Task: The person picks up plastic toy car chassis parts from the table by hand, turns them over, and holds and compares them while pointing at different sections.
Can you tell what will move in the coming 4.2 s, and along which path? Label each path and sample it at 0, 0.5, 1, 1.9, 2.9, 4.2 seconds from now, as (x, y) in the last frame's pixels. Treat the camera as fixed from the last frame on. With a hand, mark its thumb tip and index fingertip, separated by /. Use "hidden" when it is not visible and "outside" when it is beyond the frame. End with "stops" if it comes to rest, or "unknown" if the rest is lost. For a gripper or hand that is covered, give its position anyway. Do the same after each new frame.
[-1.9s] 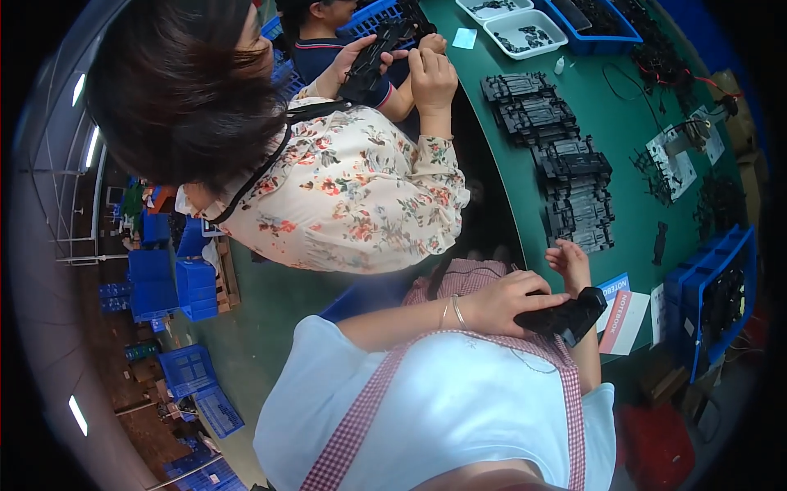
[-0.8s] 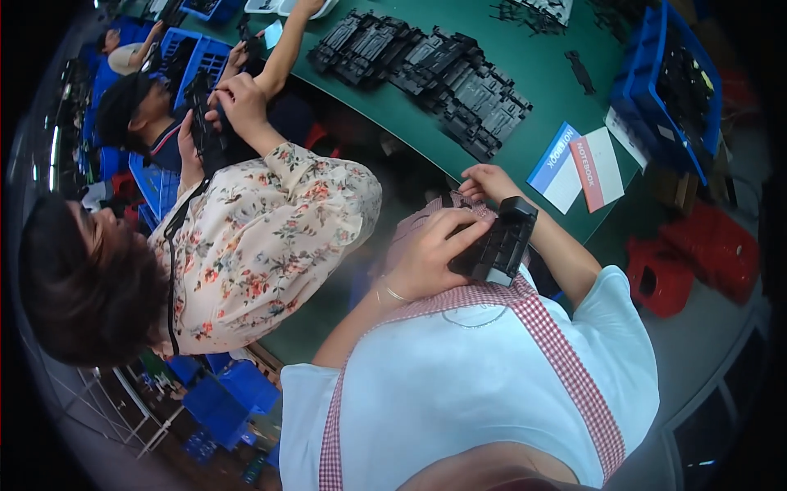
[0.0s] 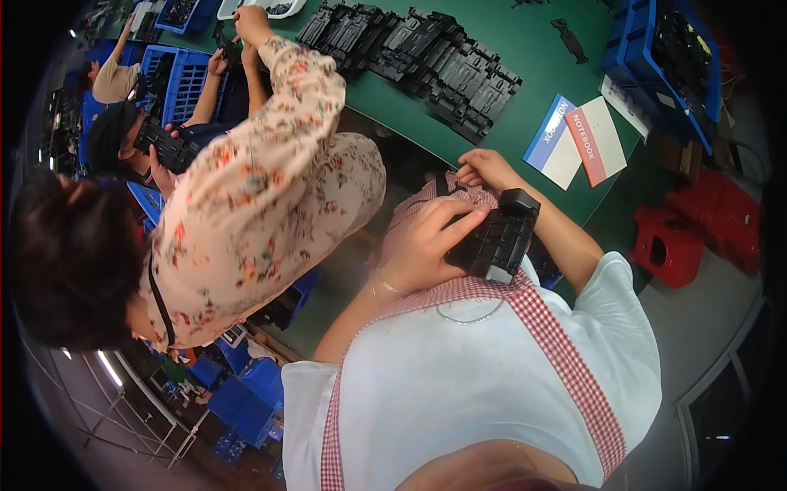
black plastic toy car chassis: (497, 238) (479, 324) (468, 345) (503, 221) (533, 150) (532, 152)
black plastic toy car chassis: (486, 102) (486, 102) (486, 102) (505, 116) (516, 90) (537, 56)
left hand: (472, 259)/(486, 214) (456, 334)/(473, 309) (444, 352)/(461, 332) (473, 244)/(503, 188) (515, 180)/(531, 115) (506, 179)/(525, 116)
right hand: (470, 157)/(461, 163) (471, 214)/(461, 217) (497, 189)/(498, 184) (536, 103)/(534, 107) (543, 68)/(540, 70) (496, 66)/(503, 68)

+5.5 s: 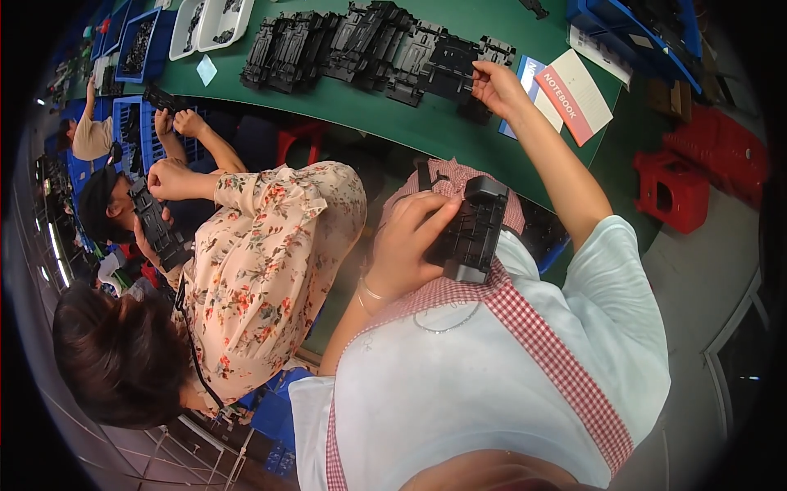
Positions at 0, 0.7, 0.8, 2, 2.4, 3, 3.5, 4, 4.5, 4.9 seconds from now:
black plastic toy car chassis: (470, 230) (463, 237) (440, 230) (360, 192) (359, 194) (363, 200) (356, 196) (361, 192) stops
black plastic toy car chassis: (449, 70) (448, 71) (446, 73) (428, 111) (433, 111) (438, 114) (436, 113) (439, 117) (441, 115) (454, 106)
left hand: (454, 254)/(460, 203) (451, 257)/(449, 207) (441, 248)/(433, 203) (386, 214)/(394, 168) (378, 207)/(391, 166) (372, 208)/(397, 168) (367, 206)/(393, 163) (377, 203)/(395, 161) (376, 200)/(392, 161) (339, 186)/(391, 152)
right hand: (476, 62)/(477, 68) (474, 66)/(475, 73) (474, 68)/(474, 75) (461, 95)/(454, 92) (459, 94)/(450, 91) (461, 96)/(452, 93) (457, 95)/(447, 95) (450, 97)/(445, 79) (449, 96)/(447, 74) (456, 88)/(454, 64)

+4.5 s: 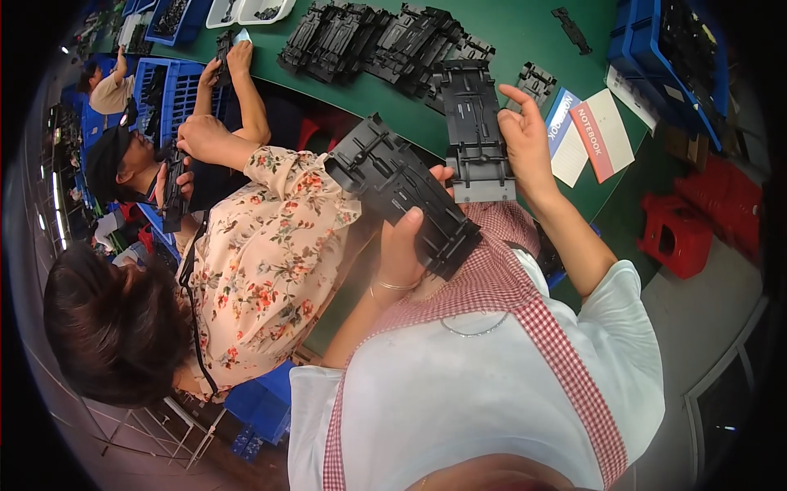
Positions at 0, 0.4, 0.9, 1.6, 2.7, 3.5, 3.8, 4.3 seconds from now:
black plastic toy car chassis: (403, 194) (401, 192) (408, 188) (400, 175) (387, 173) (389, 170) (386, 148) (369, 146)
black plastic toy car chassis: (476, 130) (479, 129) (472, 130) (464, 120) (451, 123) (451, 116) (441, 92) (444, 101)
left hand: (421, 208)/(438, 170) (384, 187)/(437, 161) (366, 168)/(431, 149) (361, 157)/(421, 139) (352, 163)/(418, 149) (358, 181)/(430, 155) (350, 151)/(420, 132) (325, 144)/(384, 114)
right hand: (501, 116)/(500, 93) (510, 110)/(510, 85) (508, 108)/(508, 86) (500, 102)/(499, 81) (483, 102)/(486, 78) (481, 98)/(481, 77) (477, 90)/(482, 60) (466, 85)/(463, 69)

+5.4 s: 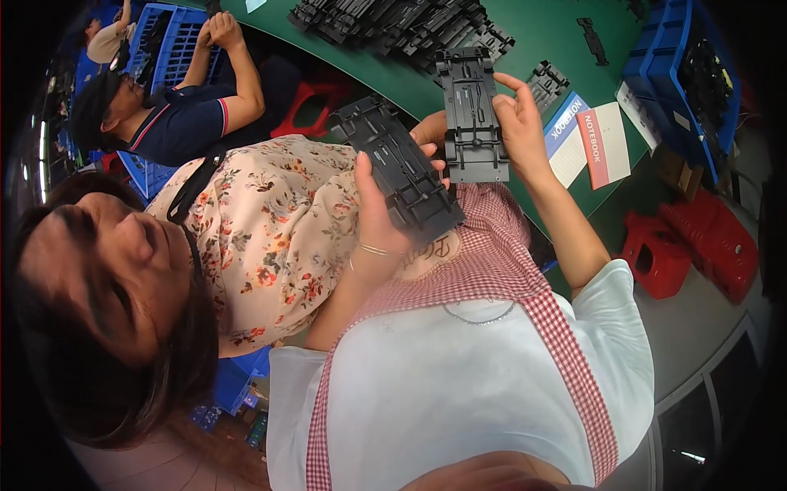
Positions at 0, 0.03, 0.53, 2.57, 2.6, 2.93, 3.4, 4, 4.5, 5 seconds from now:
black plastic toy car chassis: (397, 169) (397, 170) (387, 177) (391, 187) (391, 187) (391, 185) (396, 199) (396, 210) (399, 188) (401, 162)
black plastic toy car chassis: (472, 114) (472, 116) (454, 133) (242, 144) stops
left hand: (362, 154)/(417, 136) (362, 154)/(416, 137) (353, 163)/(408, 145) (368, 184)/(423, 179) (368, 184)/(423, 179) (371, 180)/(426, 175) (380, 211)/(438, 199) (375, 233)/(436, 206) (367, 178)/(425, 160) (365, 171)/(422, 156)
right hand: (498, 99)/(495, 80) (497, 99)/(495, 81) (489, 105)/(487, 85) (449, 143)/(439, 137) (449, 143)/(439, 137) (447, 139)/(438, 129) (354, 106)/(326, 76) (305, 79)/(288, 51) (451, 145)/(424, 151) (429, 133)/(428, 149)

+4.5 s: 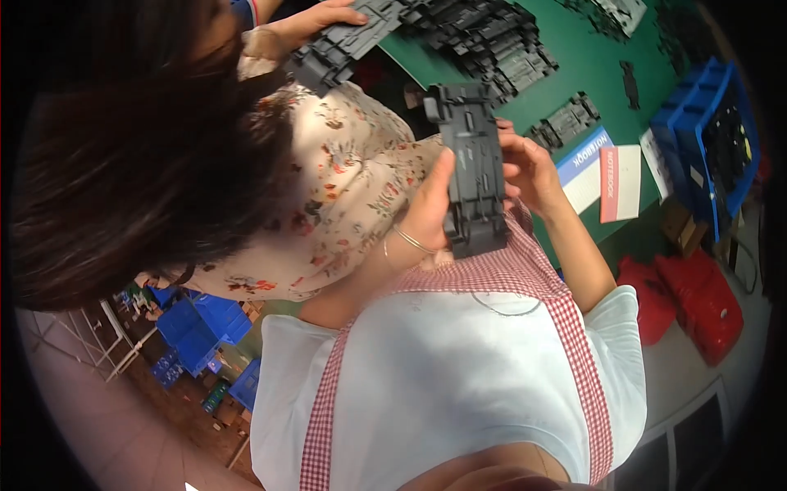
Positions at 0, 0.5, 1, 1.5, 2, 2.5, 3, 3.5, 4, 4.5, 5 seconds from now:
black plastic toy car chassis: (471, 166) (474, 142) (442, 129) (435, 123) (440, 134) (439, 136) (476, 159) (515, 146) (506, 46) (498, 18) (506, 18)
left hand: (444, 144)/(500, 146) (438, 139)/(500, 140) (406, 139)/(465, 123) (398, 136)/(453, 115) (408, 136)/(457, 120) (411, 137)/(458, 127) (459, 150)/(498, 153) (471, 164)/(498, 170) (484, 172)/(505, 177) (518, 179)/(530, 179) (560, 174)/(564, 178)
right hand: (524, 139)/(494, 138) (502, 123)/(496, 138) (485, 106)/(468, 90) (507, 142)/(488, 143) (506, 167)/(485, 158) (548, 123)/(534, 120) (500, 148)/(488, 157) (536, 138)/(518, 134) (525, 45)/(520, 49) (496, 21)/(496, 30) (497, 21)/(502, 29)

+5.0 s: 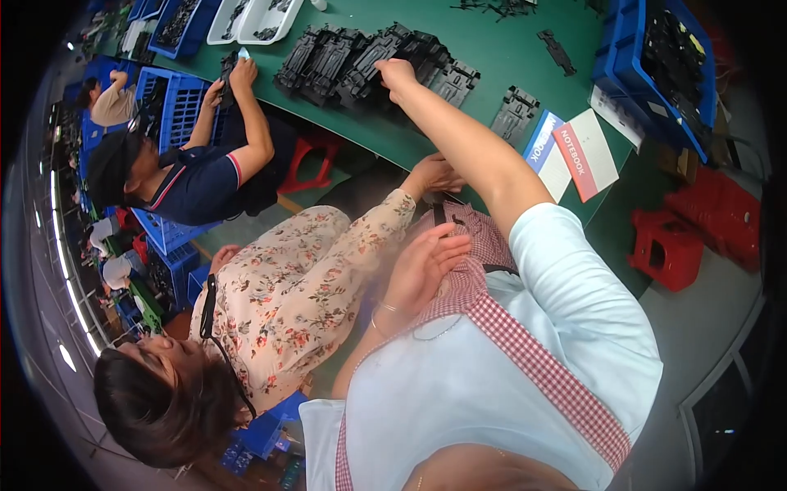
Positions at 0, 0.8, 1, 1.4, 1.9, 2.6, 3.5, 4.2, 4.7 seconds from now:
black plastic toy car chassis: (375, 63) (601, 150) (596, 151) (604, 172) stops
black plastic toy car chassis: (237, 229) (237, 229) (237, 229) (237, 229) (391, 135) (465, 224) (463, 224) (461, 228) (460, 232)
left hand: (436, 236)/(454, 228) (452, 233)/(470, 225) (442, 242)/(460, 231) (435, 269)/(451, 254) (432, 275)/(445, 259) (433, 257)/(484, 242) (431, 252)/(483, 238) (439, 253)/(485, 242) (437, 252)/(486, 244)
right hand: (375, 64)/(382, 70) (615, 159)/(609, 158) (613, 150)/(621, 145) (409, 81)/(408, 74) (421, 100)/(427, 112) (486, 200)/(498, 213) (481, 197)/(492, 211) (485, 189)/(478, 184) (478, 193)/(479, 188)

